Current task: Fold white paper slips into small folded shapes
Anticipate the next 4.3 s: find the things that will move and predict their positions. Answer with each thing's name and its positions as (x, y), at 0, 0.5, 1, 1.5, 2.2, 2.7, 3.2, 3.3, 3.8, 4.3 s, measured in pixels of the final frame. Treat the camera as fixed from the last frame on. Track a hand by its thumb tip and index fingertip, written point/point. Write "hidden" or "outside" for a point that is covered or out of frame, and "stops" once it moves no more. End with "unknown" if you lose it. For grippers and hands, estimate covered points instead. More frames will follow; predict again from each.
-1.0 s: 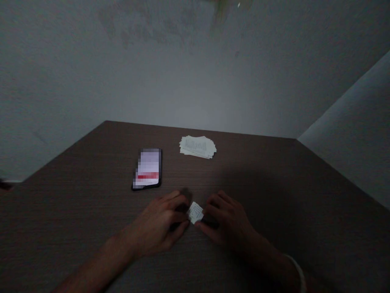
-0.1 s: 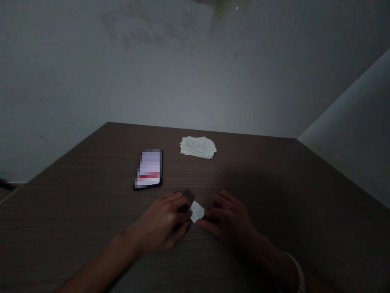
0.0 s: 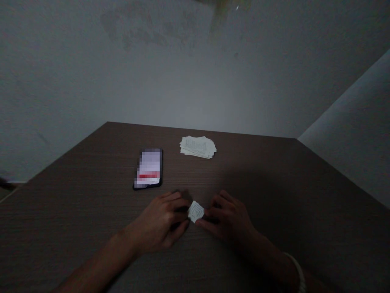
left hand: (187, 223)/(192, 226) (186, 222)/(190, 225) (188, 220)/(189, 222) (190, 216)/(195, 206) (188, 216)/(192, 222) (189, 215)/(192, 222) (190, 211)/(188, 218) (190, 211)/(188, 217) (188, 210)/(188, 214) (185, 210)/(189, 213)
right hand: (199, 223)/(206, 219) (200, 222)/(205, 215) (199, 224)/(203, 216) (198, 220)/(205, 217) (204, 216)/(203, 217) (205, 214)/(204, 217) (203, 211)/(205, 214) (204, 211)/(205, 214) (203, 211)/(206, 212) (201, 218)/(196, 217)

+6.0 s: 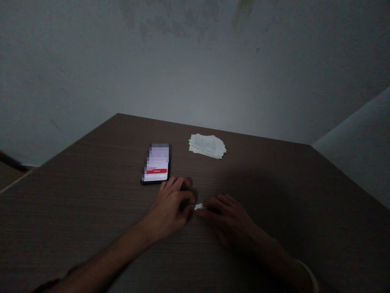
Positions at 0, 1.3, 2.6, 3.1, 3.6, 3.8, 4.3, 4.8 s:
small folded white paper slip: (199, 207) (203, 209) (198, 200) (200, 200) (203, 201) (203, 202) (200, 198) (199, 201)
left hand: (190, 206)/(194, 207) (192, 204)/(191, 198) (191, 203)/(197, 202) (191, 201)/(193, 204) (199, 206)/(205, 204) (199, 206)/(207, 203) (199, 201)/(204, 203) (197, 202)/(203, 203)
right hand: (210, 221)/(197, 215) (220, 230)/(210, 225) (205, 205)/(203, 208) (207, 204)/(208, 198) (209, 199)/(213, 193) (208, 199)/(211, 199) (207, 202)/(205, 201) (207, 204)/(203, 197)

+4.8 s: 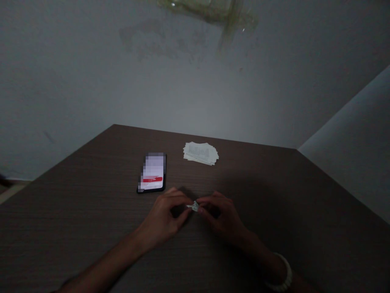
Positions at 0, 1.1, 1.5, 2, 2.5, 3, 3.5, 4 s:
left hand: (191, 208)/(197, 209) (189, 204)/(193, 203) (188, 207)/(194, 209) (189, 210)/(195, 213) (188, 215)/(192, 220) (192, 212)/(193, 211) (191, 212)/(191, 215) (193, 211)/(191, 214)
right hand: (201, 210)/(197, 203) (200, 209)/(194, 204) (197, 212)/(195, 213) (199, 211)/(196, 212) (201, 215)/(195, 213) (196, 213)/(194, 209) stops

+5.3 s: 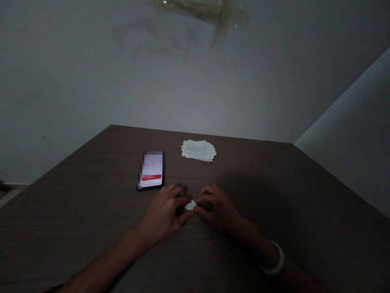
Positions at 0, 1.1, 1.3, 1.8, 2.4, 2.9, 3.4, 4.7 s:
small folded white paper slip: (191, 206) (191, 204) (194, 202) (194, 201) (194, 203) (194, 200) (195, 195) (195, 196)
left hand: (192, 212)/(191, 205) (190, 206)/(188, 213) (191, 204)/(191, 210) (192, 204)/(190, 209) (191, 203)/(195, 206) (190, 201)/(195, 205) (191, 199)/(192, 199) (191, 199)/(191, 196)
right hand: (196, 208)/(195, 205) (196, 204)/(196, 206) (200, 201)/(199, 205) (199, 201)/(200, 205) (199, 205)/(196, 207) (201, 202)/(198, 205) stops

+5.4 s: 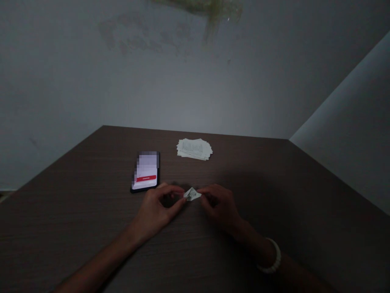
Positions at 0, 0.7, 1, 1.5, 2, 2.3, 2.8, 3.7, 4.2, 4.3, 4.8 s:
small folded white paper slip: (192, 195) (189, 199) (189, 199) (188, 202) (188, 203) (188, 205) stops
left hand: (186, 198)/(186, 196) (182, 207)/(192, 199) (182, 205)/(192, 200) (183, 206)/(191, 201) (184, 205)/(190, 202) (187, 204)/(187, 206) (185, 205)/(184, 209) (184, 208)/(186, 210) (185, 208)/(184, 209) (186, 208)/(187, 210) (187, 208)/(186, 216)
right hand: (204, 196)/(198, 193) (202, 201)/(191, 195) (202, 201)/(191, 195) (195, 202)/(191, 200) (193, 204)/(191, 204) (192, 204)/(190, 204) (191, 205)/(189, 207) (192, 208)/(195, 209) (193, 208)/(193, 207) (194, 206)/(194, 207) (192, 208)/(190, 209)

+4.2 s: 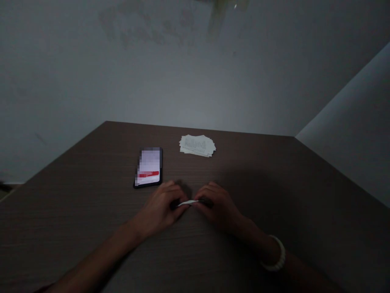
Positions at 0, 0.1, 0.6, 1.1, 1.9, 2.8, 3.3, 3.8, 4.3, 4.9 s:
right hand: (195, 205)/(196, 204) (196, 203)/(196, 204) (195, 205)/(193, 206) (197, 202)/(196, 203) (199, 201)/(199, 203) (198, 198)/(199, 201) (197, 199)/(197, 201) (200, 199)/(199, 201) (203, 205)/(201, 203) (204, 203)/(206, 206)

